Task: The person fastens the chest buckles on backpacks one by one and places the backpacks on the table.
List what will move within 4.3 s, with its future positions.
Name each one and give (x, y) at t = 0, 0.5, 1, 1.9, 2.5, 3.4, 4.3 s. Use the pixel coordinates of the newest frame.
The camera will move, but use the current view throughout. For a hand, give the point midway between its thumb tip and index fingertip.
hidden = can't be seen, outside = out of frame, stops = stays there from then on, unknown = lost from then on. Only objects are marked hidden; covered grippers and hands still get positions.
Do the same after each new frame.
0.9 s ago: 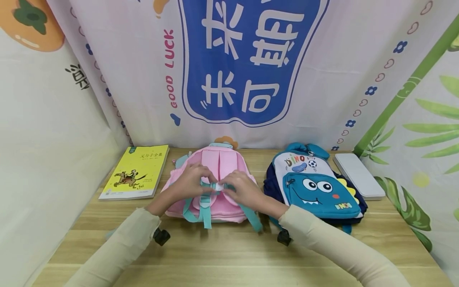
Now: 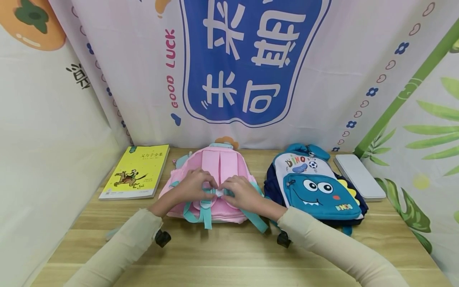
left hand: (211, 194) (212, 193) (212, 185) (238, 174) (268, 182) (289, 199) (288, 201)
right hand: (214, 194) (214, 193) (214, 191) (244, 173) (283, 180) (327, 198) (337, 202)

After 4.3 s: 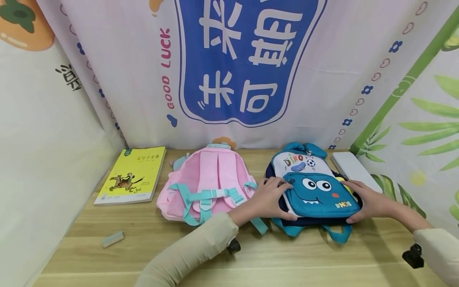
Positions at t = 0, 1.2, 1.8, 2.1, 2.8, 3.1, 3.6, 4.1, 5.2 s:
blue dinosaur backpack: (311, 188) (313, 186) (316, 181) (318, 179) (320, 174) (317, 173) (312, 171) (307, 171) (300, 173)
left hand: (288, 201) (283, 203) (284, 202) (287, 203) (293, 205) (296, 204) (290, 202) (286, 161) (285, 143)
right hand: (336, 200) (339, 194) (344, 169) (342, 163) (332, 156) (322, 151) (305, 148) (296, 146) (292, 154)

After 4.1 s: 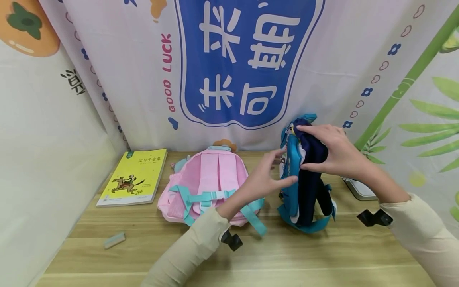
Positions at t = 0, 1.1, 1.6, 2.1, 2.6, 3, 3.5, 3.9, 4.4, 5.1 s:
blue dinosaur backpack: (306, 173) (298, 174) (293, 175) (289, 176) (286, 176) (288, 177) (290, 180) (295, 182) (300, 184) (300, 183)
left hand: (284, 163) (284, 145) (277, 146) (269, 146) (260, 150) (261, 158) (261, 170) (265, 178) (269, 184) (270, 195)
right hand: (294, 148) (290, 156) (298, 166) (306, 166) (306, 171) (299, 187) (307, 196) (313, 196) (319, 196) (318, 199)

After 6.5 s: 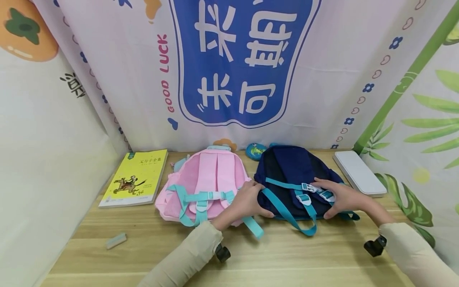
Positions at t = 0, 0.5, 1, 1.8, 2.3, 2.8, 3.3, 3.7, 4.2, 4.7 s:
left hand: (263, 200) (263, 181) (286, 177) (301, 187) (301, 188) (300, 188) (300, 189) (297, 187) (292, 187) (290, 188)

